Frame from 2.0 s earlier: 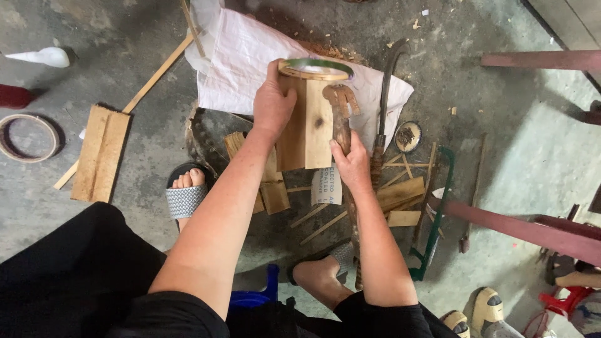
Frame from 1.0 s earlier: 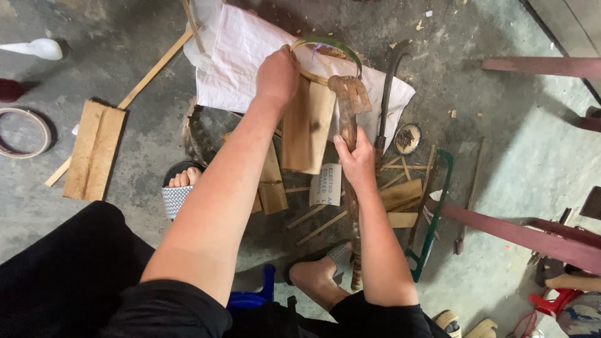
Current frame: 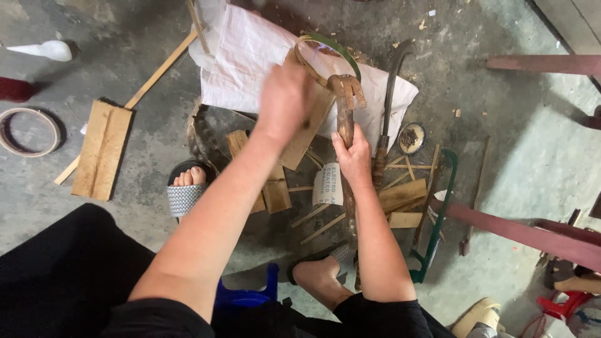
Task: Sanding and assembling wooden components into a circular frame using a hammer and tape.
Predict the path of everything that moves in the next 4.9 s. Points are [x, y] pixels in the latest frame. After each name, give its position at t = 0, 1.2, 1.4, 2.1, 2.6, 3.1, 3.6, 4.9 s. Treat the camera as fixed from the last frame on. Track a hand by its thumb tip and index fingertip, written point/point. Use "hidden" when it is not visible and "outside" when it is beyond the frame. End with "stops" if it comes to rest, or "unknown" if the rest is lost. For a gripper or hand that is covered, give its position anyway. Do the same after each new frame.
wooden slats joined to a green bamboo hoop: [310, 101] [288, 85] [287, 88] [287, 91] [288, 89] [287, 91] [286, 91] [309, 119]
rusty claw hammer with wooden handle: [346, 128] [351, 122] [351, 124] [348, 120] [346, 118] [347, 115] [349, 120] [354, 153]
left hand: [302, 71]/[306, 86] [320, 114]/[332, 89] [320, 114]/[333, 89] [323, 114]/[334, 90] [324, 113]/[334, 91] [324, 114]/[335, 91] [324, 114]/[333, 93] [291, 88]/[272, 68]
right hand: [335, 133]/[339, 131] [338, 131]/[347, 123] [335, 135]/[347, 123] [334, 131]/[347, 118] [334, 129]/[350, 116] [335, 126]/[348, 113] [336, 133]/[349, 117] [346, 157]/[359, 148]

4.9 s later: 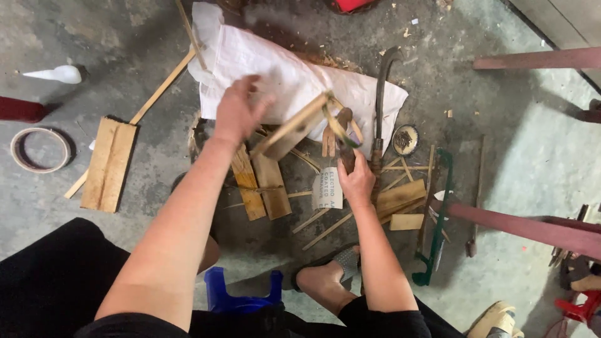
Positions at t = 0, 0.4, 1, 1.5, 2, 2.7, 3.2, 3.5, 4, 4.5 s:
wooden slats joined to a green bamboo hoop: [302, 125] [321, 132] [315, 135] [301, 129] [313, 126] [303, 118] stops
rusty claw hammer with wooden handle: [347, 155] [343, 150] [344, 173] [348, 174] [373, 197] stops
left hand: [281, 95]/[263, 78] [317, 165]/[309, 103] [300, 127]/[308, 111] [282, 111]/[289, 101] [293, 105]/[300, 92] [285, 96]/[284, 83] [290, 105]/[282, 91] [287, 104]/[275, 85] [285, 113]/[267, 103] [318, 139]/[323, 99]
right hand: [340, 160]/[352, 150] [338, 159]/[348, 148] [346, 179]/[351, 169] [342, 181]/[350, 166] [335, 153]/[332, 147] [316, 142]/[314, 138] [311, 151]/[315, 150] [308, 151]/[312, 150] [305, 151]/[310, 147] [308, 149]/[310, 145]

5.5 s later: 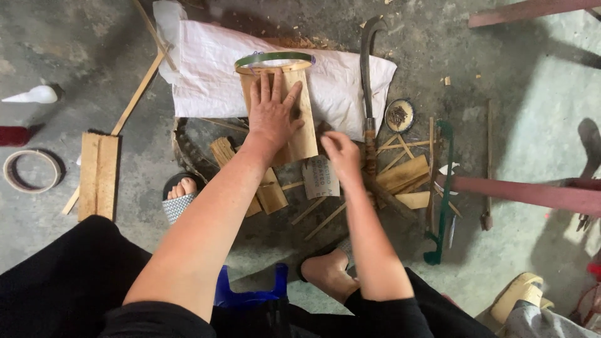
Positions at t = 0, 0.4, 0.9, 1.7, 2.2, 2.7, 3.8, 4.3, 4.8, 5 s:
wooden slats joined to a green bamboo hoop: [281, 109] [280, 108] [282, 109] [283, 107] [283, 108] [282, 105] [277, 104] [276, 104] [270, 103] [263, 98]
rusty claw hammer with wooden handle: [370, 183] [340, 159] [333, 124] [317, 104] [326, 102] [325, 97] [334, 148] [343, 139] [331, 157] [345, 151]
left hand: [305, 122]/[300, 81] [304, 123]/[299, 83] [304, 123]/[301, 84] [305, 122]/[297, 96] [306, 122]/[302, 84] [306, 120]/[303, 83] [295, 129]/[304, 87] [309, 131]/[301, 85] [301, 135]/[301, 84] [288, 142]/[301, 94]
right hand: [320, 138]/[325, 135] [335, 164]/[336, 147] [325, 128]/[331, 108] [315, 109]/[317, 89] [316, 105]/[323, 88] [314, 103]/[322, 88] [321, 145]/[330, 139] [332, 141]/[335, 139] [325, 151]/[325, 168] [338, 146]/[336, 157]

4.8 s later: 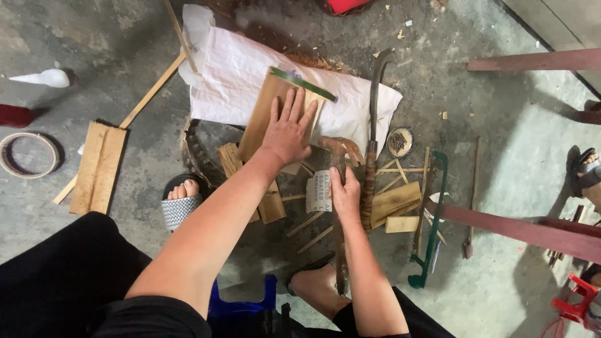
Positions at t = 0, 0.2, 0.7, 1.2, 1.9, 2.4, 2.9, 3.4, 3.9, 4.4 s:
wooden slats joined to a green bamboo hoop: [285, 115] [277, 109] [271, 97] [270, 81] [269, 81] [266, 81] [265, 80] [267, 81] [266, 78] [282, 74]
rusty claw hammer with wooden handle: [339, 175] [354, 170] [350, 117] [351, 107] [345, 111] [342, 115] [341, 118] [339, 115] [334, 118] [335, 155]
left hand: [310, 150]/[317, 101] [296, 155]/[315, 110] [280, 145]/[310, 115] [273, 121]/[303, 115] [278, 122]/[304, 115] [273, 121]/[301, 115] [273, 121]/[303, 114] [271, 124]/[304, 114] [271, 120]/[303, 112] [281, 70]/[288, 34]
right hand: [332, 168]/[330, 184] [347, 164]/[343, 175] [343, 124]/[344, 126] [335, 111]/[340, 110] [331, 117]/[337, 105] [339, 120]/[342, 106] [335, 123]/[341, 109] [338, 119]/[344, 107] [331, 126]/[339, 116] [340, 156]/[362, 145]

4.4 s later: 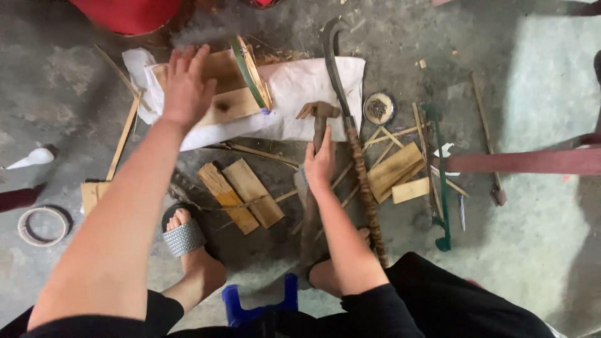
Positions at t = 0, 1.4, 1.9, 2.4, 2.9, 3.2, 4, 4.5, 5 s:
wooden slats joined to a green bamboo hoop: [218, 84] [234, 107] [275, 124] [348, 241] [347, 286] [331, 287] [354, 232] [340, 243] [335, 233]
left hand: [214, 81]/[208, 45] [231, 97]/[225, 93] [266, 111]/[269, 103] [328, 193]/[318, 153] [326, 248]/[322, 209] [294, 264]/[304, 206] [342, 321]/[407, 282] [366, 335]/[407, 279] [307, 269]/[339, 230]
right hand: [312, 142]/[330, 124] [266, 102]/[269, 97] [312, 99]/[311, 94] [457, 198]/[448, 170] [470, 243]/[427, 222] [449, 249]/[409, 223] [318, 193]/[324, 156] [304, 212]/[312, 170] [286, 222]/[299, 169]

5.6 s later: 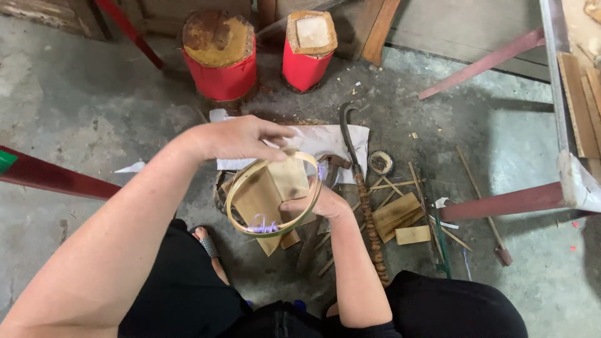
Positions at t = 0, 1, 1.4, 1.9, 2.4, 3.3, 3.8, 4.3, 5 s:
wooden slats joined to a green bamboo hoop: [272, 192] [290, 189] [301, 191] [304, 187] [287, 148] [282, 151] [281, 154] [228, 183] [213, 189]
left hand: [286, 159]/[299, 132] [285, 154]/[285, 150] [294, 157]/[294, 154] [301, 146]/[299, 147] [265, 114]/[263, 115] [253, 114]/[260, 109] [255, 117]/[263, 115] [232, 108]/[219, 112] [211, 114]/[215, 116]
right hand: [278, 210]/[273, 183] [320, 154]/[316, 143] [331, 153]/[324, 145] [311, 158]/[313, 145] [344, 159]/[332, 151] [325, 167]/[314, 161] [319, 171]/[319, 169] [266, 188]/[265, 185] [232, 189]/[233, 197]

